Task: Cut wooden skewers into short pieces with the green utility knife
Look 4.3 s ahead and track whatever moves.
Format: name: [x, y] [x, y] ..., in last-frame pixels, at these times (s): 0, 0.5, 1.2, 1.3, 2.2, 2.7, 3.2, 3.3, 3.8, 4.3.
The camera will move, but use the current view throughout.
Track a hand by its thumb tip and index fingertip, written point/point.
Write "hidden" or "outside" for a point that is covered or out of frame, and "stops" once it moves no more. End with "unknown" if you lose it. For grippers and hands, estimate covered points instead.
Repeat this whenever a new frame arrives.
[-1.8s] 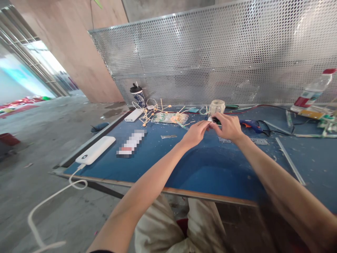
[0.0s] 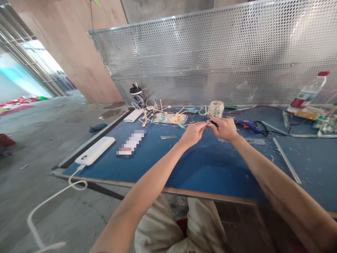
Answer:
green utility knife: [215, 124] [217, 123] [222, 122] [221, 122] [221, 122] [219, 124] [219, 120] [219, 120] [217, 122] [217, 123]
short wooden skewer piece: [207, 124] [208, 123] [215, 126] [216, 126] [214, 126] [211, 124] [210, 122] [210, 123] [209, 123] [206, 123]
left hand: [207, 127]/[211, 126] [207, 125]/[211, 124] [213, 131]/[218, 125] [214, 131]/[218, 125] [214, 131]/[218, 129] [211, 128]/[215, 127] [210, 127]/[212, 123] [210, 127]/[212, 123] [210, 128]/[212, 125] [208, 126]/[208, 124]

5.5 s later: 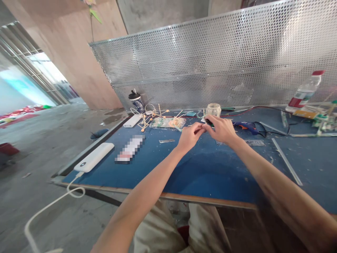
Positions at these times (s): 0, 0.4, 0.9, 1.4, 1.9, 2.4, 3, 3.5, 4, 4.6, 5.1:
green utility knife: [210, 123] [210, 124] [216, 122] [212, 124] [211, 124] [211, 124] [219, 121] [215, 126] [213, 125] [208, 130] [216, 128]
short wooden skewer piece: [203, 124] [203, 125] [202, 124] [204, 124] [204, 126] [204, 125] [184, 115] [185, 121] [191, 126] [201, 134] [202, 134]
short wooden skewer piece: hidden hidden hidden hidden hidden hidden [189, 126] [189, 126] [194, 130] [201, 135] [202, 135]
left hand: [205, 130]/[205, 128] [205, 130]/[205, 129] [204, 126]/[205, 125] [206, 129]/[209, 129] [206, 130]/[210, 129] [206, 130]/[210, 129] [187, 116]/[187, 117] [189, 124]/[187, 121] unknown
right hand: [204, 125]/[205, 122] [204, 125]/[206, 124] [207, 124]/[211, 122] [206, 125]/[207, 122] [206, 126]/[206, 123] [206, 125]/[207, 124] [214, 121]/[217, 121] [211, 129]/[214, 125] [208, 127]/[211, 124] [201, 132]/[203, 130] [208, 130]/[209, 125]

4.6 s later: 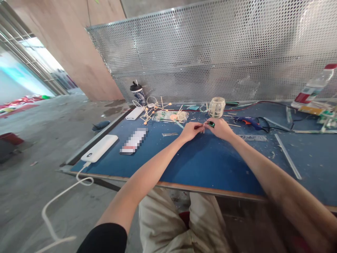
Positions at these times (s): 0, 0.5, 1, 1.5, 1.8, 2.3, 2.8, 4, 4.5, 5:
green utility knife: [211, 124] [219, 122] [217, 123] [214, 132] [213, 132] [233, 121] [224, 127] [224, 128] [234, 119] [251, 123]
short wooden skewer piece: [203, 128] [204, 128] [204, 129] [191, 125] [188, 146] [201, 142] [196, 142] stops
short wooden skewer piece: [204, 129] [205, 129] [205, 130] [193, 126] [189, 147] [202, 143] [197, 143] stops
long wooden skewer: hidden hidden hidden [231, 125] [231, 125] [224, 123] [217, 130] [188, 119] [203, 119] [201, 122]
clear plastic ruler: [243, 138] [243, 138] [243, 138] [243, 138] [243, 138] [243, 138] [243, 138] [241, 138] [223, 117] [223, 115]
left hand: [206, 129]/[205, 128] [207, 129]/[206, 128] [206, 129]/[205, 128] [194, 126]/[194, 127] [192, 145]/[191, 146] [205, 144]/[203, 143] [200, 145]/[198, 140] [194, 112]/[195, 112] [206, 121]/[209, 121] [202, 124]/[203, 126]
right hand: [204, 126]/[206, 124] [211, 124]/[212, 120] [211, 126]/[211, 120] [207, 135]/[209, 134] [206, 137]/[207, 135] [227, 125]/[230, 122] [220, 131]/[221, 129] [219, 131]/[220, 129] [230, 105]/[235, 108] [247, 105]/[245, 104]

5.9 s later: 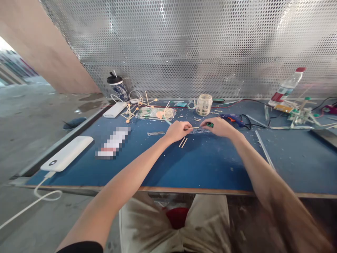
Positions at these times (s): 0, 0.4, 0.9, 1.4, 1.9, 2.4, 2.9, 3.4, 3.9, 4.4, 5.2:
right hand: [203, 126]/[201, 127] [201, 129]/[203, 127] [202, 129]/[203, 129] [202, 132]/[206, 133] [203, 130]/[206, 129] [205, 127]/[204, 127] [207, 126]/[207, 127] [205, 127]/[205, 127] [206, 130]/[206, 130] [209, 125]/[208, 125] [205, 128]/[206, 128]

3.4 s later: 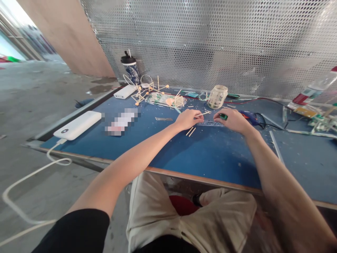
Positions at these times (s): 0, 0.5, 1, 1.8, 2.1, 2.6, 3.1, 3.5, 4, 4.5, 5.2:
green utility knife: [223, 117] [221, 120] [227, 115] [222, 118] [220, 117] [222, 119] [221, 120] [224, 118] [228, 112] [232, 109] [244, 106]
long wooden skewer: [201, 115] [202, 117] [202, 116] [202, 116] [202, 115] [203, 118] [204, 118] [203, 114] [203, 116] [209, 111] [232, 98]
clear plastic ruler: [210, 123] [210, 124] [211, 124] [211, 123] [210, 123] [210, 124] [211, 124] [212, 123] [212, 123] [214, 122] [218, 126]
right hand: [215, 119]/[215, 120] [216, 123]/[215, 123] [220, 117]/[219, 118] [215, 121]/[215, 121] [214, 121]/[215, 121] [215, 123]/[217, 124] [215, 123]/[217, 123] [216, 120]/[218, 120] [219, 110]/[218, 109] [218, 108]/[218, 108] [239, 103]/[234, 94]

